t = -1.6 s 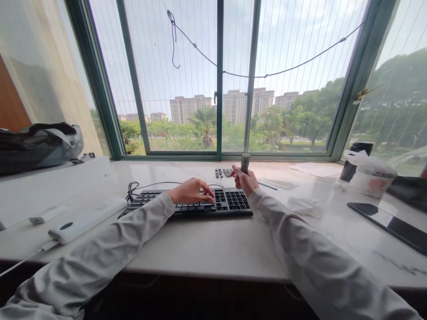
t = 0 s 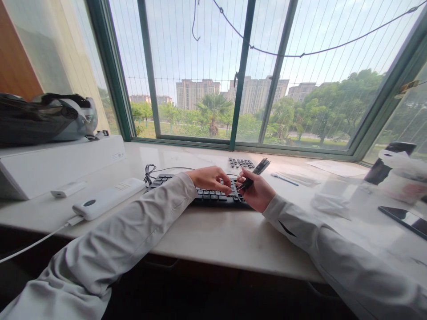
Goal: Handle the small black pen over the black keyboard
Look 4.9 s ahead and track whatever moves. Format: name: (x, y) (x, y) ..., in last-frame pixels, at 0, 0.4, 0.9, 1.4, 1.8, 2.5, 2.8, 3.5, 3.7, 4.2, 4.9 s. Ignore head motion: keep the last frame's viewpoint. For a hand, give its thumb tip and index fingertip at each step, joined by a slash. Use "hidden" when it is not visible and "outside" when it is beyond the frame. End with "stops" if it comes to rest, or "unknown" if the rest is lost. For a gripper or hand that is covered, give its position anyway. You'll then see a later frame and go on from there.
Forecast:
black pen-like keycap puller brush: (255, 174) (255, 174) (253, 174) (254, 174) (252, 172) (250, 173) (253, 177) (246, 170) (250, 173) (250, 178) (265, 168)
left hand: (232, 194)/(228, 195) (232, 192)/(228, 195) (233, 193)/(229, 196) (234, 195)/(230, 198) (232, 198)/(232, 200) (234, 200)/(236, 198) (235, 202)/(234, 198) (234, 202)/(232, 198) (234, 202)/(231, 198) (234, 203)/(232, 198) (241, 194)/(240, 193)
right hand: (240, 167)/(244, 174) (242, 167)/(245, 174) (240, 168)/(243, 174) (240, 167)/(243, 174) (240, 167)/(241, 177) (237, 168)/(241, 183) (239, 174)/(247, 191) (231, 168)/(242, 182) (234, 170)/(243, 185) (233, 176)/(240, 191) (251, 162)/(259, 178)

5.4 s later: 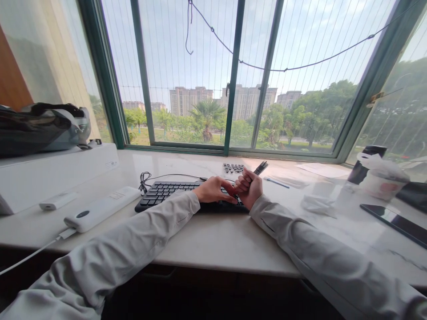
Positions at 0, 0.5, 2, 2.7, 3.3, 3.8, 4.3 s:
black pen-like keycap puller brush: (256, 173) (259, 176) (246, 170) (244, 168) (252, 176) (252, 178) (252, 180)
small black keycap: hidden (236, 189) (228, 172) (228, 174) (219, 169) (223, 172) (224, 172)
left hand: (237, 204)/(237, 198) (238, 194)/(238, 187) (232, 176)/(230, 170) (229, 178)/(227, 174) (220, 171)/(217, 169) (225, 174)/(223, 172) (226, 173)/(223, 171)
right hand: (244, 167)/(250, 181) (252, 163)/(253, 178) (231, 172)/(231, 175) (236, 172)/(236, 175) (256, 182)/(257, 179) unknown

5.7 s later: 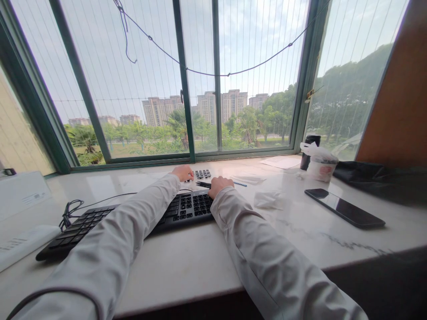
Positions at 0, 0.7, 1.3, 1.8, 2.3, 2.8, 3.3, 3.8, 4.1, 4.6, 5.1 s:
black pen-like keycap puller brush: (207, 185) (207, 185) (206, 179) (211, 176) (201, 175) (191, 173) stops
left hand: (195, 179)/(193, 178) (194, 179)/(192, 177) (175, 172)/(173, 172) (168, 190)/(170, 192) (168, 192)/(169, 194) (172, 192)/(174, 194) (173, 193)/(176, 195) (174, 196)/(178, 196) stops
right hand: (209, 191)/(212, 186) (209, 192)/(213, 186) (211, 184)/(213, 183) (212, 179)/(214, 180) unknown

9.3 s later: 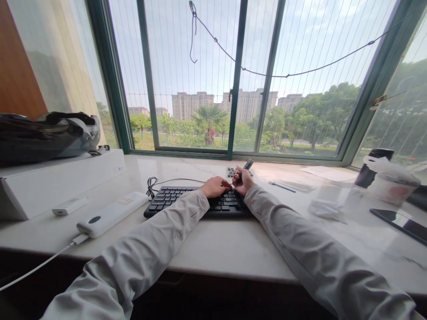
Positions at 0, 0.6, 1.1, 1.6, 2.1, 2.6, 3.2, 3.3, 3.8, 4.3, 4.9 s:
black pen-like keycap puller brush: (245, 170) (245, 169) (245, 169) (242, 168) (242, 168) (239, 174) (237, 180) (239, 181) (238, 173) stops
left hand: (230, 190)/(231, 189) (230, 190)/(231, 189) (230, 190)/(230, 189) (230, 190)/(230, 189) (231, 190)/(230, 189) (233, 190)/(233, 188) (228, 185)/(226, 185) (227, 184)/(226, 185) (232, 188)/(232, 182) (232, 183)/(229, 181) (231, 182)/(230, 178)

